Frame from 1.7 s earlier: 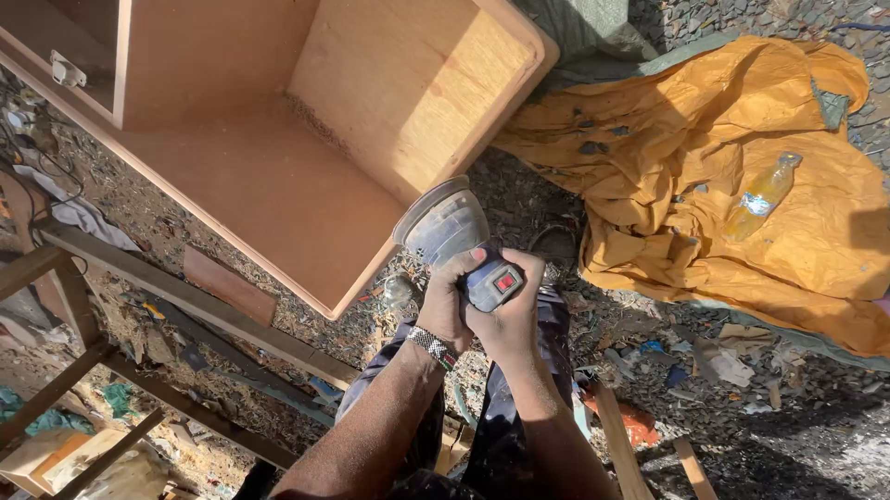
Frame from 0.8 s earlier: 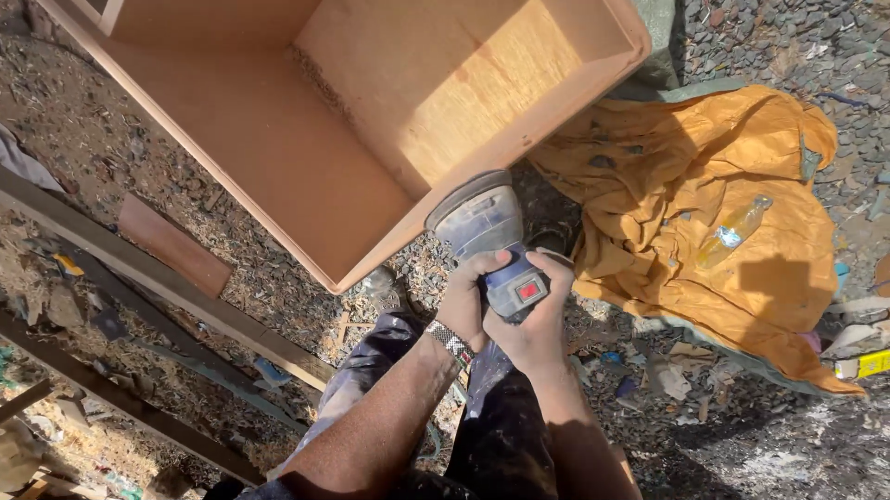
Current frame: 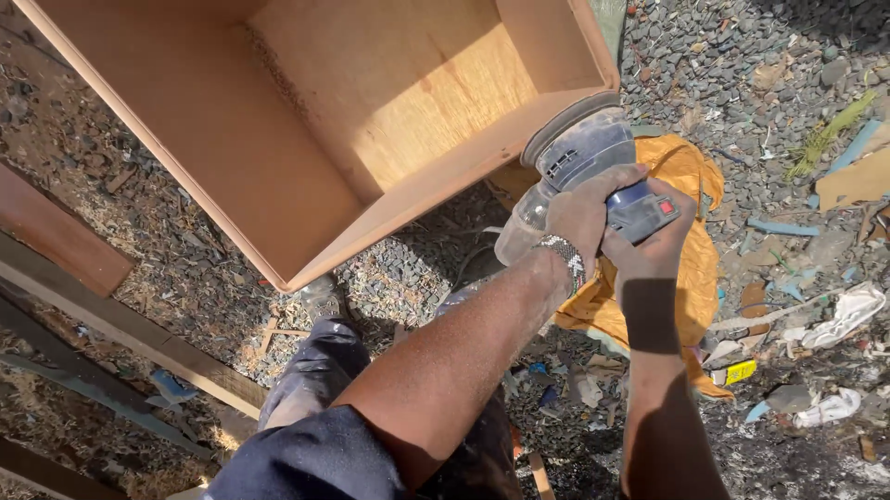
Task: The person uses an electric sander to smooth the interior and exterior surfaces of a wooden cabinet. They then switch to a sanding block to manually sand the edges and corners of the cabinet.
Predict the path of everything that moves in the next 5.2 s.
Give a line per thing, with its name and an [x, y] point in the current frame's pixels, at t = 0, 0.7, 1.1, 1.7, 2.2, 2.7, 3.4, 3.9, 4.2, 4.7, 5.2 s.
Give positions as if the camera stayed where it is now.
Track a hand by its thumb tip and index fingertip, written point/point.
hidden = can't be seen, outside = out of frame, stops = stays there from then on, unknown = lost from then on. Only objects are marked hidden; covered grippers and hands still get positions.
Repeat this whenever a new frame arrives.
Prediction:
blue and grey electric sander: [591, 167] [467, 243] [478, 247] [310, 339] [446, 252] [601, 161] [472, 79] [588, 108] [592, 135] [483, 79] [598, 99]
grey power cord: hidden hidden hidden hidden hidden [447, 253] [411, 180] [401, 178] [429, 199] [417, 162] [411, 165]
left hand: [666, 164]/[644, 181] [490, 252]/[490, 253] [500, 243]/[496, 251] [308, 362]/[336, 331] [472, 251]/[471, 249] [609, 211]/[622, 154] outside/[510, 34] [643, 81]/[608, 80] [664, 167]/[641, 145] outside/[485, 23] [611, 85]/[609, 86]
right hand: [601, 227]/[656, 187] [461, 306]/[501, 259] [471, 310]/[511, 261] [310, 400]/[314, 365] [444, 320]/[482, 264] [605, 192]/[656, 155] outside/[510, 40] [631, 108]/[626, 91] [666, 162]/[654, 147] outside/[504, 27] [614, 95]/[616, 80]

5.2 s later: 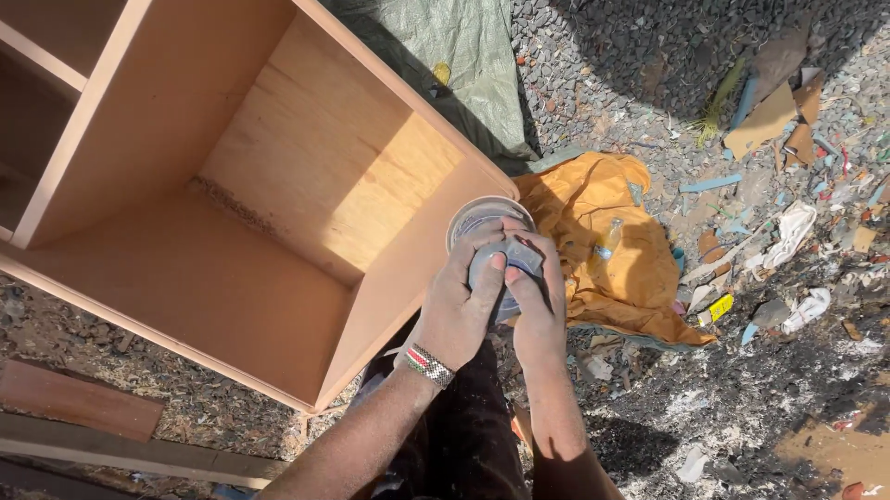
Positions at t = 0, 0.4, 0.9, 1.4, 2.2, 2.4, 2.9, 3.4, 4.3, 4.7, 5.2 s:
blue and grey electric sander: [498, 253] [497, 255] [398, 224] [489, 282] [422, 290] [371, 251] [401, 301] [456, 293] [341, 276] [378, 343] [430, 314]
grey power cord: [381, 299] [378, 302] [375, 307] [374, 316] [372, 330] [372, 333] hidden hidden [351, 338] hidden hidden
left hand: [502, 252]/[505, 229] [531, 272]/[520, 241] [369, 178]/[378, 182] [550, 328]/[527, 287] [401, 264]/[407, 256] [343, 205]/[357, 219] [426, 321]/[390, 284] [505, 345]/[508, 314] [340, 266]/[326, 248] [393, 402]/[361, 351] [461, 358]/[467, 345]
right hand: [506, 260]/[507, 228] [529, 262]/[530, 237] [360, 188]/[396, 194] [537, 280]/[507, 261] [443, 346]/[433, 250] [391, 271]/[391, 220] [392, 282]/[399, 262] [395, 296]/[410, 270] [339, 306]/[346, 259] [333, 313]/[335, 264] [390, 321]/[393, 280]

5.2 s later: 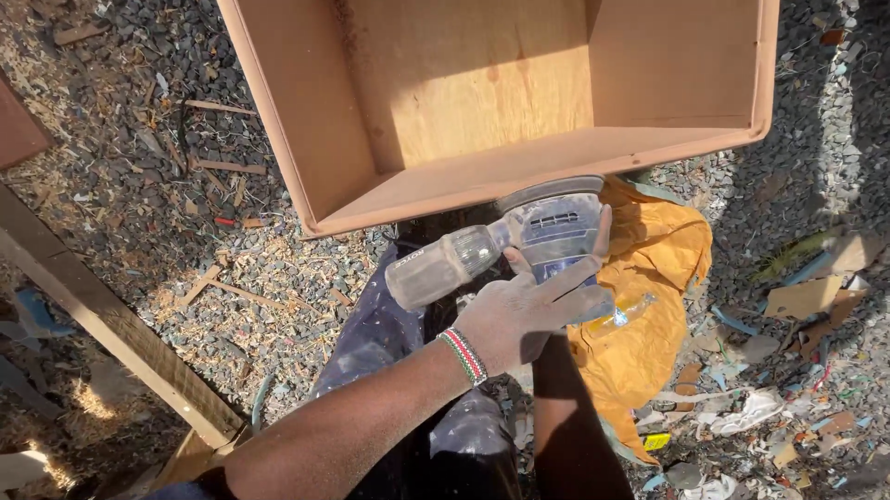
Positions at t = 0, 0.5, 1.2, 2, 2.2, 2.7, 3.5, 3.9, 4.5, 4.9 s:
blue and grey electric sander: [553, 239] [548, 248] [428, 151] [430, 274] [423, 276] [373, 200] [367, 236] [450, 272] [701, 195] [807, 156]
grey power cord: hidden hidden [384, 219] [346, 261] [338, 270] [312, 298] hidden hidden hidden [531, 226]
left hand: [548, 312]/[574, 300] [562, 342]/[598, 301] [459, 98]/[450, 113] [455, 367]/[471, 306] [450, 349]/[458, 317] [395, 247]/[369, 173] [349, 306]/[329, 204] [461, 368]/[484, 311] [714, 303]/[768, 221] [846, 238]/[875, 162]
right hand: [497, 217]/[535, 175] [506, 262]/[548, 218] [396, 171]/[436, 129] [421, 272]/[419, 231] [439, 274]/[431, 239] [387, 212]/[382, 191] [372, 236]/[371, 199] [493, 268]/[487, 230] [743, 342]/[755, 271] [865, 174]/[869, 209]

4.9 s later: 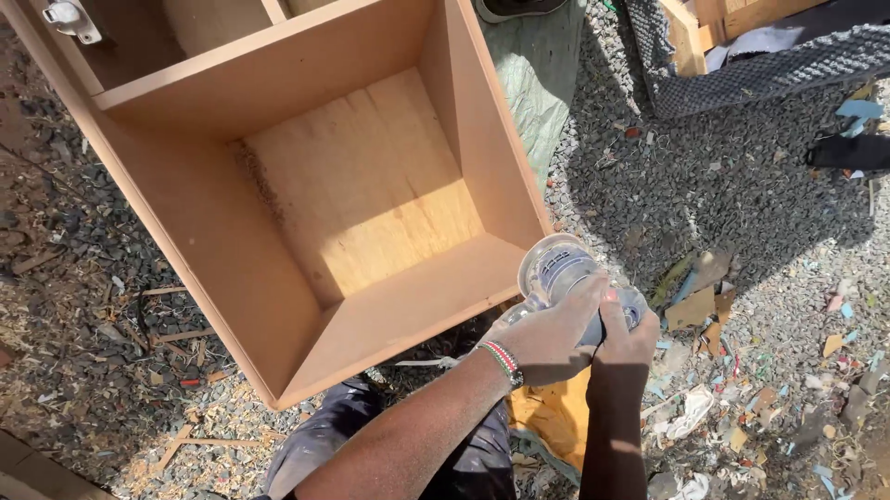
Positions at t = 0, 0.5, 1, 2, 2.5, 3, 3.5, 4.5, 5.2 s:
blue and grey electric sander: [573, 282] [581, 172] [586, 262] [88, 425] [120, 335] [309, 220] [561, 132] [591, 194] [554, 96]
grey power cord: [421, 362] [586, 243] [465, 359] [264, 348] [197, 345] [142, 288] [381, 209] [453, 217] [423, 197]
left hand: [599, 337]/[605, 283] [473, 213]/[475, 211] [401, 280]/[420, 283] [236, 414]/[293, 420] [96, 354]/[130, 341] [136, 283]/[128, 258] [465, 228]/[472, 227] [552, 238]/[571, 268] [493, 221]/[502, 237]
right hand: [602, 292]/[622, 303] [600, 138]/[630, 158] [610, 254]/[639, 257] [97, 462]/[131, 408] [114, 359]/[168, 318] [331, 210]/[371, 158] [598, 104]/[635, 75] [624, 167]/[624, 158] [584, 70]/[578, 60]

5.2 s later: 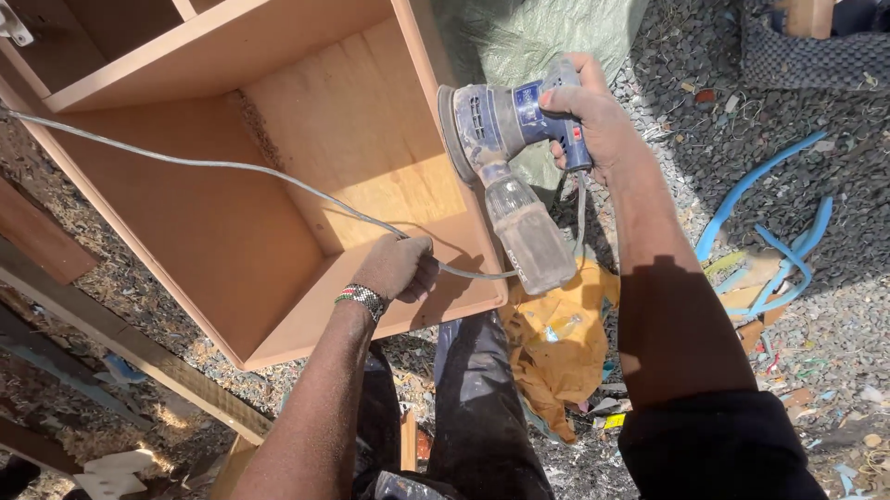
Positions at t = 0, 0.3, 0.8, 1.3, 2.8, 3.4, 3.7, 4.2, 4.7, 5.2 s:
blue and grey electric sander: [508, 125] [540, 250] [509, 168] [490, 121] [490, 156] outside outside outside outside outside
grey power cord: [362, 217] [356, 210] outside stops
left hand: [426, 256]/[431, 277] [433, 260]/[423, 286] [351, 78]/[412, 112] outside outside outside outside outside outside outside
right hand: [542, 102]/[554, 73] [566, 249]/[578, 214] [541, 158]/[558, 117] [521, 112]/[546, 72] [526, 138]/[552, 105] outside outside outside outside outside

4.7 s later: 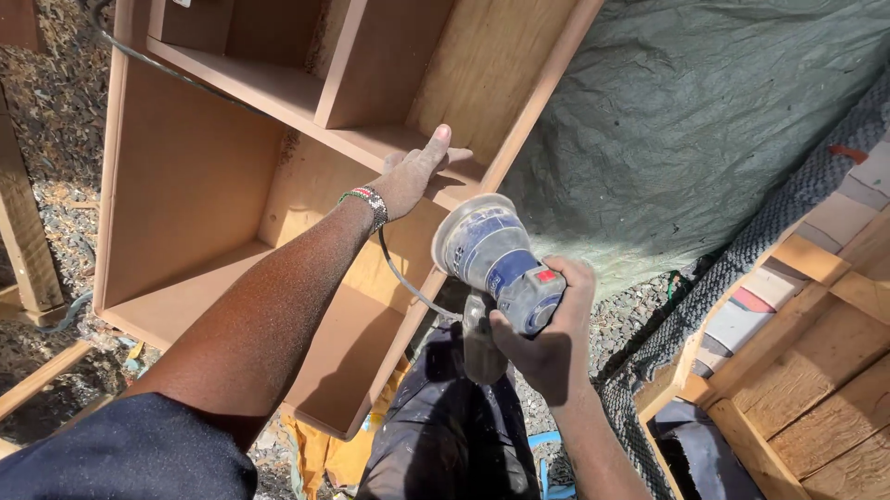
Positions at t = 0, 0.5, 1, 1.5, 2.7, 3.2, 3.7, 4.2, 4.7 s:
blue and grey electric sander: [496, 261] [524, 129] [407, 270] [382, 229] [432, 94] outside [474, 138] [565, 157] outside
left hand: [455, 122]/[473, 153] [391, 97]/[448, 98] [395, 279]/[395, 250] [359, 198]/[386, 197] [418, 40]/[451, 57] outside [486, 179]/[461, 134] [629, 226]/[599, 215] outside
right hand: [501, 315]/[552, 262] [540, 162]/[593, 81] [379, 319]/[394, 228] [332, 249]/[380, 166] [392, 115]/[422, 18] outside [453, 206]/[472, 102] [567, 201]/[625, 163] outside

